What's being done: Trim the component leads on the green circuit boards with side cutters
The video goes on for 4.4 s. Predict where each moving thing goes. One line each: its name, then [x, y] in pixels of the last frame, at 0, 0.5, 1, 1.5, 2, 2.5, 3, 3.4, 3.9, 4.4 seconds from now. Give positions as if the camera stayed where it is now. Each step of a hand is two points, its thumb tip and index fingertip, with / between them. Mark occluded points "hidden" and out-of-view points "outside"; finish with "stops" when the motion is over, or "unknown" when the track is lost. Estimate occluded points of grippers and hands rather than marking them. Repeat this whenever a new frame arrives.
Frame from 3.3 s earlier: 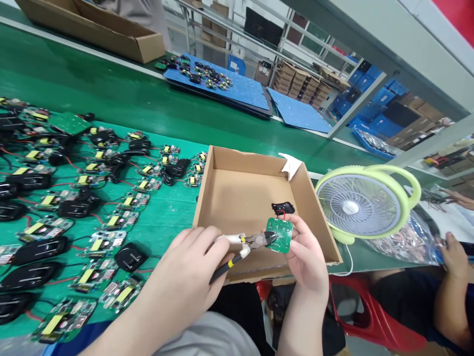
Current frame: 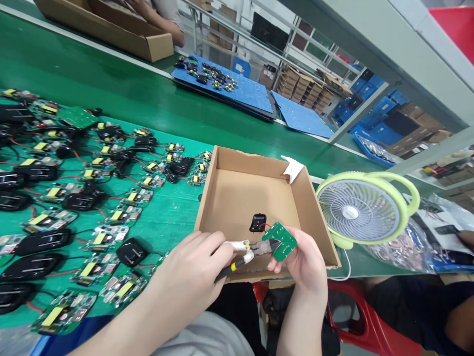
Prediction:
side cutters with taped handles: [247, 251] [246, 244] [248, 236] [248, 238] [252, 242] [252, 244] [252, 244] [251, 245] [258, 243] [257, 242]
green circuit board with wired black plug: [280, 242] [280, 240] [283, 235] [289, 227] [285, 232] [284, 234] [284, 232] [283, 232] [291, 231] [291, 230]
left hand: [218, 253]/[229, 262] [223, 253]/[231, 245] [236, 244]/[239, 234] [240, 251]/[241, 227] [242, 256]/[244, 232] [242, 257]/[244, 233] [242, 258]/[243, 235] [228, 255]/[239, 237] [232, 256]/[247, 238] [232, 256]/[241, 248]
right hand: [292, 231]/[274, 233] [293, 232]/[276, 231] [296, 228]/[279, 227] [292, 234]/[293, 223] [282, 245]/[291, 234] [286, 244]/[293, 234] [285, 243]/[292, 235] [283, 245]/[293, 235] [290, 243]/[301, 235] [291, 241]/[300, 232]

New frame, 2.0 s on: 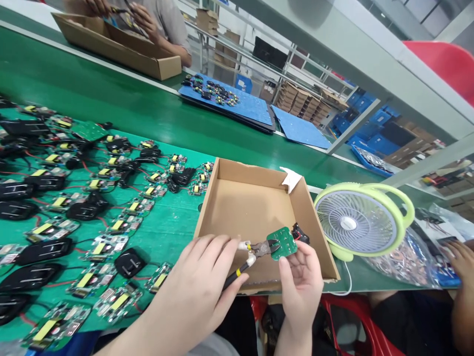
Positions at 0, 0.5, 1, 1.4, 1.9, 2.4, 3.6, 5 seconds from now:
left hand: [239, 268]/[242, 242] [240, 269]/[242, 243] [239, 270]/[241, 245] [225, 267]/[236, 248] [230, 267]/[244, 249] [229, 267]/[239, 259] [232, 267]/[245, 249] [229, 266]/[242, 257]
right hand: [280, 256]/[289, 244] [284, 255]/[290, 245] [282, 254]/[290, 246] [280, 256]/[290, 246] [287, 255]/[298, 246] [289, 252]/[297, 243] [285, 248]/[289, 239] [287, 247]/[290, 239]

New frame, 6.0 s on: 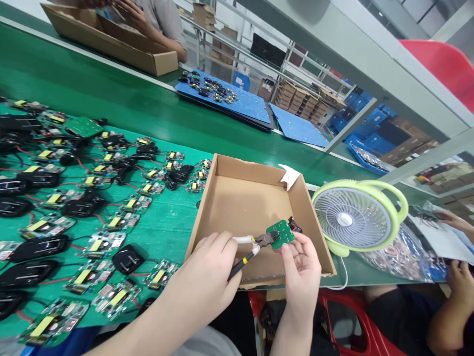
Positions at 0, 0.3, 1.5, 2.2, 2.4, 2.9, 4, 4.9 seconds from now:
right hand: [285, 242]/[288, 235] [284, 244]/[288, 235] [285, 243]/[288, 235] [296, 242]/[296, 235] stops

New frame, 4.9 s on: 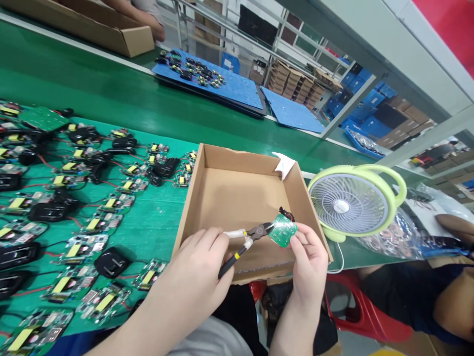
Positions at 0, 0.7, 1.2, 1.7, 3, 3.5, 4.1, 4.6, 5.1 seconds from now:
side cutters with taped handles: [247, 238] [248, 242] [248, 245] [248, 245] [246, 242] [248, 244] [249, 248] stops
left hand: [221, 255]/[228, 257] [222, 257]/[231, 255] [224, 260]/[231, 256] [223, 259]/[231, 256] [221, 257]/[229, 261] [222, 260]/[229, 262] [225, 261]/[232, 260] [224, 259]/[232, 260] [221, 260]/[228, 267]
right hand: [291, 233]/[291, 226] [291, 228]/[282, 224] [292, 227]/[283, 224] [296, 222]/[286, 220] [294, 223]/[286, 224] [296, 221]/[287, 224] [297, 215]/[285, 220] [282, 203]/[272, 210] [277, 202]/[270, 212]

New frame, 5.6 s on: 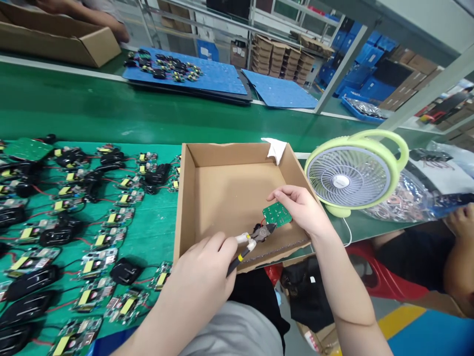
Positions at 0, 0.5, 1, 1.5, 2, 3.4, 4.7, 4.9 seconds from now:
left hand: [220, 257]/[234, 256] [222, 254]/[233, 254] [222, 254]/[232, 252] [226, 254]/[233, 255] [227, 254]/[235, 253] [223, 258]/[234, 259] [226, 254]/[233, 247] [225, 253]/[234, 247]
right hand: [270, 191]/[268, 202] [292, 192]/[283, 200] [296, 205]/[289, 206] [293, 208]/[286, 209] [294, 210]/[287, 211] [293, 203]/[290, 210] stops

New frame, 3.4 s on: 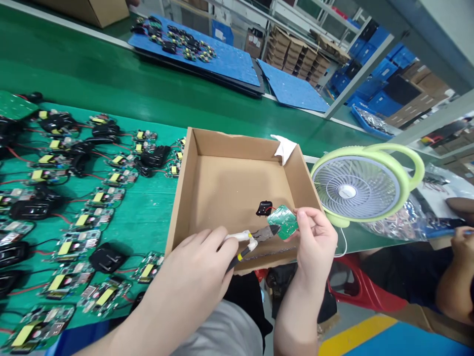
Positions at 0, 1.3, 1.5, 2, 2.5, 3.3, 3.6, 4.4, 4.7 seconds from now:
left hand: [218, 257]/[230, 259] [222, 253]/[231, 247] [221, 252]/[232, 246] [219, 255]/[233, 255] stops

